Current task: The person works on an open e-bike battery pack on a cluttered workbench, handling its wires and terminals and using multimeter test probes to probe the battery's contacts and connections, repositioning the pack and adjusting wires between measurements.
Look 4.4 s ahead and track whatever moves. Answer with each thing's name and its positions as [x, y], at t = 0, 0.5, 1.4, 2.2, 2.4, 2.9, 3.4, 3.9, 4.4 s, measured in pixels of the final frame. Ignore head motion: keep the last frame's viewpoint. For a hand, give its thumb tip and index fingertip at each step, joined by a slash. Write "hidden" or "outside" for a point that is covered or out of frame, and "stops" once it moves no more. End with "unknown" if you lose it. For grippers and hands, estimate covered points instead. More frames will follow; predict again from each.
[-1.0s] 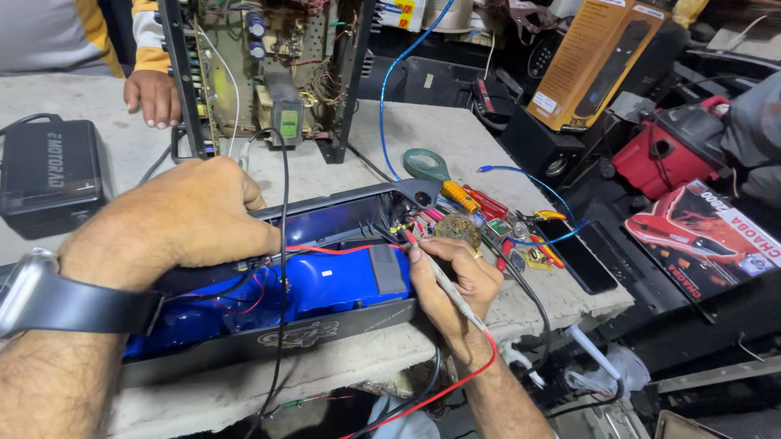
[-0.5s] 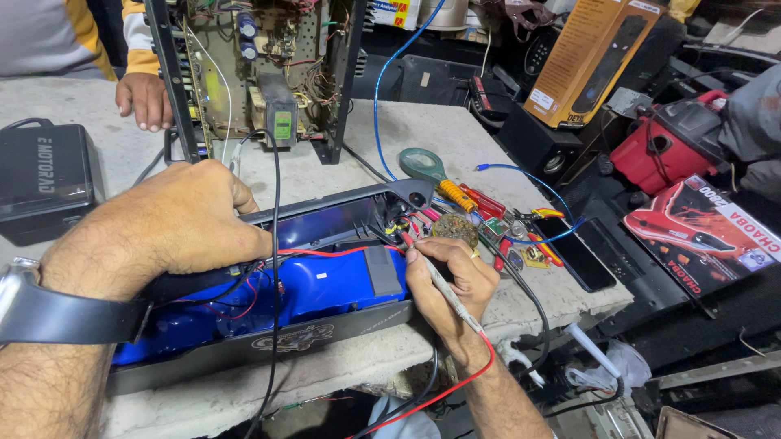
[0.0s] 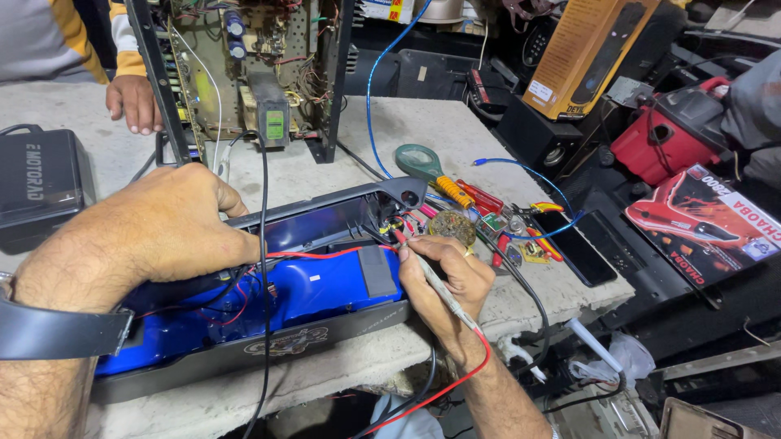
multimeter test probes: [437, 284] [435, 281] [437, 265] [435, 283] [435, 283] [435, 282] [433, 276] [438, 277] [431, 267]
open e-bike battery pack: [271, 283] [273, 285] [282, 279] [267, 286] [267, 285] [266, 285] [268, 280] [280, 275] [286, 266]
left hand: [256, 252]/[235, 227] [253, 253]/[235, 239] [260, 232]/[229, 213] [250, 248]/[232, 233] [255, 249]/[236, 230] [255, 249]/[227, 241] [256, 213]/[224, 235] [239, 190]/[224, 205] [250, 185]/[231, 194]

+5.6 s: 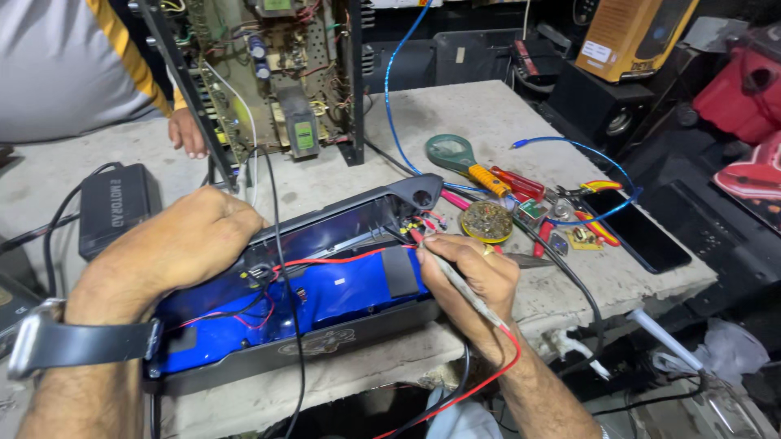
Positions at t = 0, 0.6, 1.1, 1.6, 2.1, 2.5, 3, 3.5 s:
open e-bike battery pack: [295, 289] [295, 289] [295, 287] [300, 286] [302, 284] [311, 282] [311, 282] [304, 286]
left hand: [260, 218]/[251, 247] [244, 230]/[256, 257] [256, 220]/[249, 250] [260, 213]/[245, 239] [269, 207]/[253, 237] [266, 206]/[256, 219] [269, 206]/[259, 219] [269, 208]/[249, 236]

